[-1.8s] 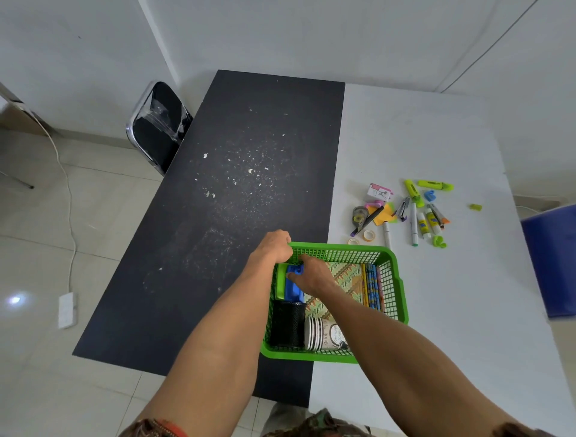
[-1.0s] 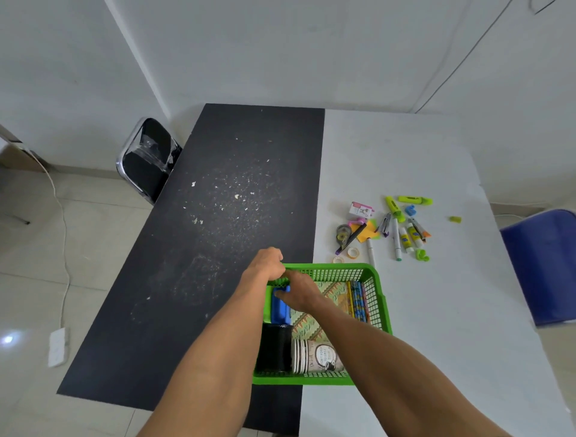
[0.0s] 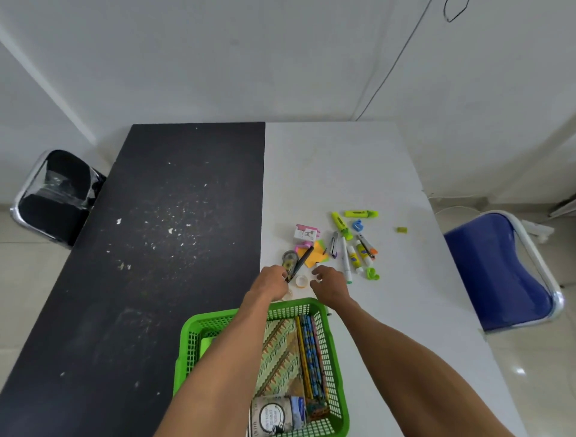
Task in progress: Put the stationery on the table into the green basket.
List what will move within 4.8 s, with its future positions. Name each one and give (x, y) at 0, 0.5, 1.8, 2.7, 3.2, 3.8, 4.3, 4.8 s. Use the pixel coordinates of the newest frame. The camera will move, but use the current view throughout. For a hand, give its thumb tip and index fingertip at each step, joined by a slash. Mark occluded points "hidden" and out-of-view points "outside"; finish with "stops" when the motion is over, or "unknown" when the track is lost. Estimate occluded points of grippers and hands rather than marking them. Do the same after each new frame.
small pink and white box: (307, 232) (307, 232) (307, 245) (260, 313) (254, 324) (253, 335) (255, 331) (251, 337)
left hand: (281, 281)/(286, 273) (277, 257)/(283, 256) (256, 259)/(264, 255) (220, 297)/(233, 290) (227, 287)/(239, 281) (221, 288)/(232, 283) (224, 296)/(236, 290) (230, 298)/(239, 292)
right hand: (313, 282)/(314, 274) (318, 254)/(315, 251) (303, 254)/(316, 236) (252, 328)/(269, 302) (241, 337)/(263, 318) (244, 346)/(265, 328) (244, 339)/(263, 328) (246, 349)/(258, 326)

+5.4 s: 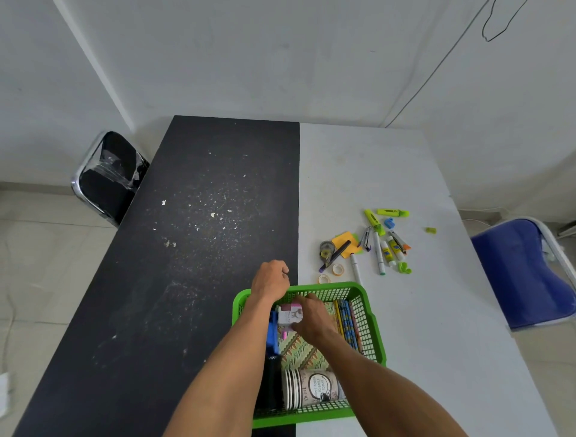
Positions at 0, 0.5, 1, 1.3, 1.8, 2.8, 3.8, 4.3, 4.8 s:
white marker with green tip: (379, 253) (379, 253) (379, 253) (379, 253) (379, 253) (379, 253) (385, 252) (350, 299) (343, 322)
left hand: (280, 272)/(286, 268) (279, 273)/(284, 269) (277, 272)/(284, 269) (283, 271)/(290, 268) (313, 261)/(320, 259) (324, 254)/(329, 257) (330, 260)/(337, 263) (336, 275)/(336, 277) (327, 288)/(329, 284)
right hand: (291, 325)/(294, 297) (290, 321)/(298, 296) (291, 319)/(300, 308) (292, 319)/(299, 307) (322, 282)/(327, 277) (382, 257)/(384, 251) (391, 270)/(393, 264) (357, 323)/(358, 312) (357, 342)/(352, 327)

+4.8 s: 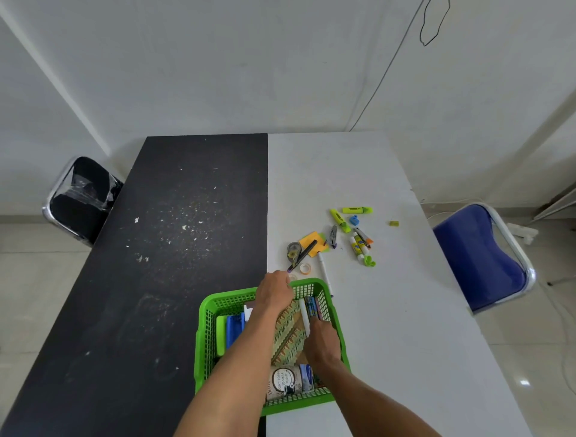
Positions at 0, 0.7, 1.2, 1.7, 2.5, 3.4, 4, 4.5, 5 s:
white marker: (325, 274) (325, 274) (323, 263) (333, 254) (310, 311) (307, 301) (312, 312) stops
black pen: (302, 256) (302, 256) (302, 256) (302, 256) (302, 256) (302, 256) (304, 255) (311, 243) (317, 257)
left hand: (285, 285)/(288, 281) (289, 259)/(294, 261) (290, 259)/(296, 264) (292, 259)/(298, 260) (295, 288)/(299, 285) (292, 270)/(296, 269) (279, 255)/(284, 256) (274, 260)/(278, 258) (287, 260)/(288, 258)
right hand: (316, 333)/(313, 320) (321, 274)/(318, 275) (325, 277)/(329, 271) (336, 270)/(338, 265) (320, 330)/(315, 315) (314, 307)/(309, 305) (307, 247)/(307, 252) (307, 236)/(315, 234) (316, 266)/(320, 260)

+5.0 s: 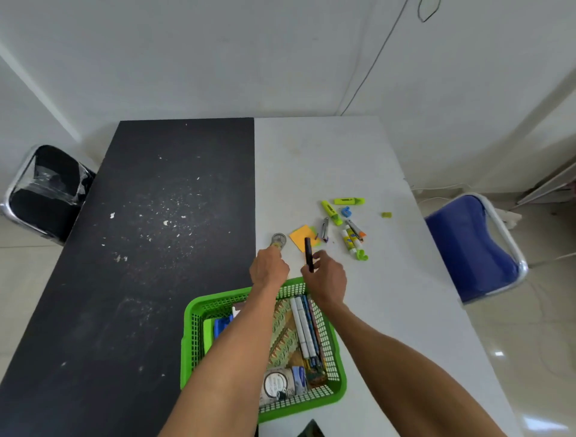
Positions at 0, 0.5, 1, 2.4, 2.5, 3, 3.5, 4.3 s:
black pen: (309, 255) (305, 302) (306, 306) (313, 326) stops
yellow highlighter: (331, 213) (331, 213) (331, 213) (331, 213) (331, 213) (328, 210) (318, 238) (286, 309)
left hand: (277, 260)/(278, 257) (284, 284)/(287, 281) (276, 286)/(281, 283) (294, 249)/(295, 248) (291, 244)/(293, 245) (267, 244)/(271, 249) (272, 252)/(274, 250) (271, 293)/(273, 289)
right hand: (308, 267)/(312, 260) (310, 325)/(307, 316) (304, 330)/(298, 314) (337, 238)/(333, 233) (339, 228)/(337, 221) (339, 214)/(335, 210) (316, 250)/(321, 242) (295, 324)/(292, 317)

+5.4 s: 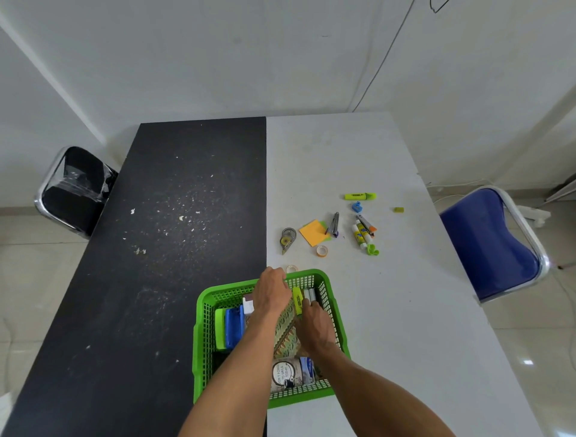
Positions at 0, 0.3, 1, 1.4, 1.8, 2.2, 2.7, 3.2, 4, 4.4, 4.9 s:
yellow highlighter: (360, 196) (360, 196) (360, 196) (360, 196) (360, 196) (359, 193) (326, 224) (299, 302) (299, 302) (298, 301) (302, 304)
left hand: (282, 279)/(284, 278) (282, 276)/(284, 275) (290, 252)/(291, 247) (297, 232)/(299, 229) (296, 232)/(299, 229) (288, 231)/(293, 229) (279, 241)/(281, 240) (275, 268)/(276, 264) (266, 275)/(267, 272) (267, 270)/(269, 264) (286, 251)/(288, 244)
right hand: (301, 313)/(303, 304) (302, 311)/(302, 305) (298, 304)/(302, 299) (340, 224)/(340, 226) (365, 204)/(362, 193) (371, 200)/(368, 196) (315, 234)/(333, 235) (297, 317)/(305, 306) (292, 311)/(304, 299) (291, 307)/(304, 297) (317, 263)/(323, 263)

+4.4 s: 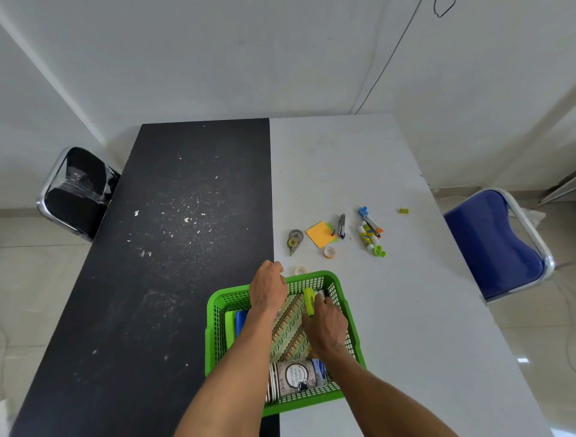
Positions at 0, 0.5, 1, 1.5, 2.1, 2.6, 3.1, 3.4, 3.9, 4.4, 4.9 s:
small tape roll: (329, 252) (329, 252) (329, 252) (330, 249) (319, 279) (316, 345) (315, 345) (314, 346) (314, 342) (314, 348) (314, 348)
left hand: (279, 272)/(280, 266) (297, 253)/(299, 246) (289, 246)/(291, 246) (288, 247)/(290, 248) (300, 264)/(301, 257) (299, 287)/(300, 281) (296, 283)/(296, 278) (294, 279)/(295, 275) (298, 276)/(300, 269) (297, 262)/(297, 256) (290, 250)/(291, 246)
right hand: (303, 309)/(316, 299) (329, 265)/(334, 265) (327, 250)/(330, 238) (328, 249)/(331, 241) (314, 284)/(317, 269) (313, 353)/(310, 333) (312, 354)/(309, 335) (316, 350)/(309, 335) (316, 345)/(310, 333) (321, 268)/(317, 268) (296, 266)/(305, 257)

